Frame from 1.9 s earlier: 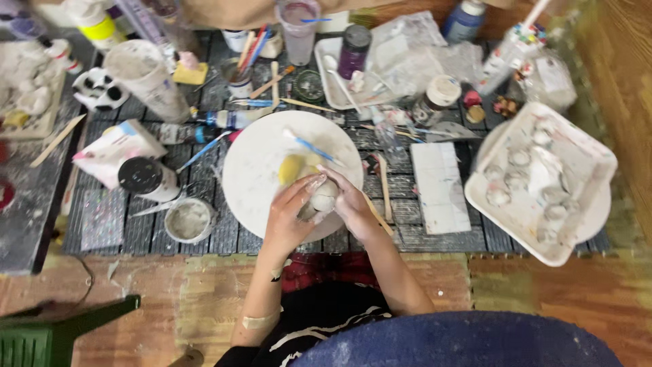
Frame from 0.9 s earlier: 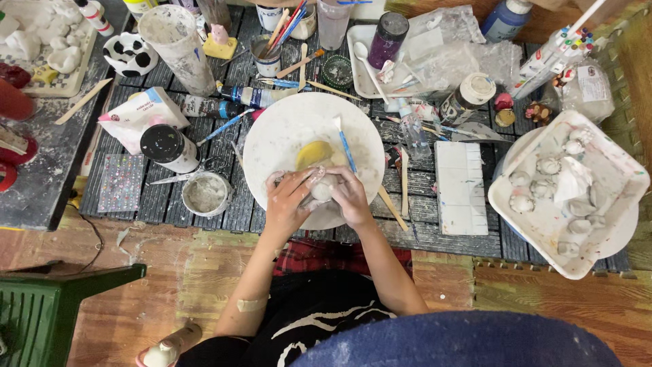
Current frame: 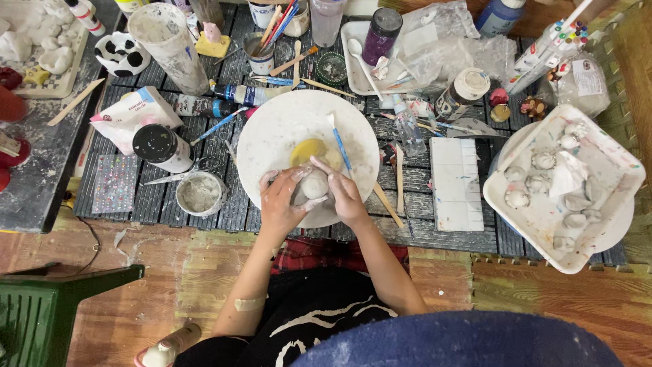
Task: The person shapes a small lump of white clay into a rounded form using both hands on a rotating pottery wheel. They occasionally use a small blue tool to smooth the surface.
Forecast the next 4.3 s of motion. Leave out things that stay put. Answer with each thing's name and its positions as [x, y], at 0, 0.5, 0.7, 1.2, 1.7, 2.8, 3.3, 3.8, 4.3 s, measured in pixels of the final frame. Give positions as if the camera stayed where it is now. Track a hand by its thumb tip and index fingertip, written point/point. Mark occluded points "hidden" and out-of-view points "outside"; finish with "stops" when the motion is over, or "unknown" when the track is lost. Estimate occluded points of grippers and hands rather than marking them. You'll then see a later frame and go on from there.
right hand: [328, 174]/[318, 160] [323, 182]/[314, 159] [322, 180]/[312, 162] [316, 193]/[316, 161] [311, 198]/[313, 160] [322, 186]/[316, 162] [325, 178]/[313, 160] [322, 189]/[317, 154] [325, 185]/[315, 157]

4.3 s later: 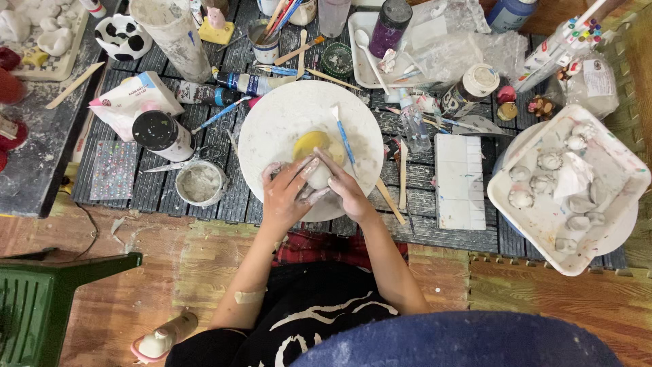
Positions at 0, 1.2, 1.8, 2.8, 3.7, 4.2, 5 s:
rounded white clay piece: [318, 176] [320, 178] [321, 180] [330, 180] [282, 179] [291, 172] [323, 186]
round yellow sponge: [313, 146] [313, 146] [313, 146] [313, 146] [313, 152] [343, 138] [339, 182]
left hand: [322, 191]/[314, 161] [324, 193]/[312, 167] [319, 194]/[318, 167] [324, 198]/[320, 171] [294, 188]/[271, 163] [299, 186]/[276, 156] [341, 192]/[327, 165]
right hand: [329, 180]/[319, 151] [319, 189]/[316, 157] [319, 194]/[315, 161] [333, 183]/[323, 161] [324, 155]/[336, 128] [349, 134]/[355, 117] [332, 191]/[336, 166]

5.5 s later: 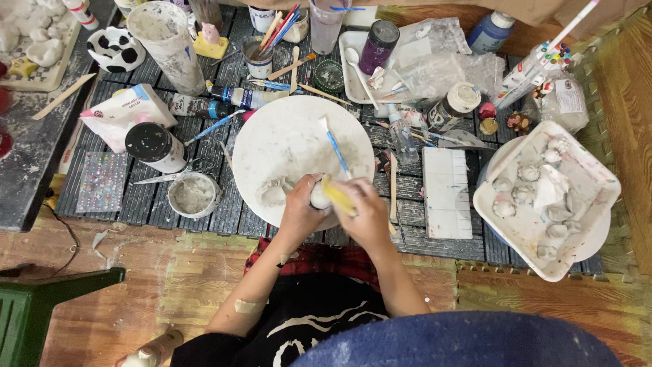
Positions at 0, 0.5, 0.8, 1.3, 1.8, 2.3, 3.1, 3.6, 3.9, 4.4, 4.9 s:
rounded white clay piece: [320, 196] [323, 192] [325, 193] [328, 193] [326, 191] [326, 191] [326, 179] [333, 184] [328, 185] [332, 188] [333, 189]
round yellow sponge: [339, 197] [334, 218] [334, 220] [330, 218] [330, 222] [347, 147] [326, 136] stops
left hand: [335, 204]/[325, 178] [333, 205]/[327, 176] [339, 204]/[328, 179] [337, 205]/[332, 178] [338, 203]/[330, 172] [342, 204]/[329, 172] [333, 195]/[321, 162] [338, 201]/[329, 166] [331, 198]/[324, 167] [336, 207]/[331, 174] [338, 207]/[332, 173]
right hand: [334, 201]/[336, 184] [328, 219]/[328, 204] [328, 221]/[324, 206] [329, 219]/[323, 204] [330, 222]/[325, 210] [339, 162]/[351, 133] [345, 179]/[332, 161] [347, 179]/[335, 166] [350, 180]/[332, 168] [349, 185]/[336, 167] [353, 180]/[337, 169]

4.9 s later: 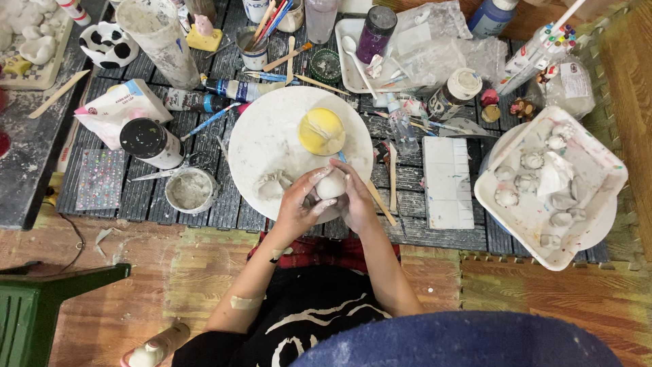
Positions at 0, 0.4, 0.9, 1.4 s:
right hand: [350, 175]/[334, 163] [331, 190]/[338, 166] [353, 173]/[346, 160] [356, 179]/[349, 161]

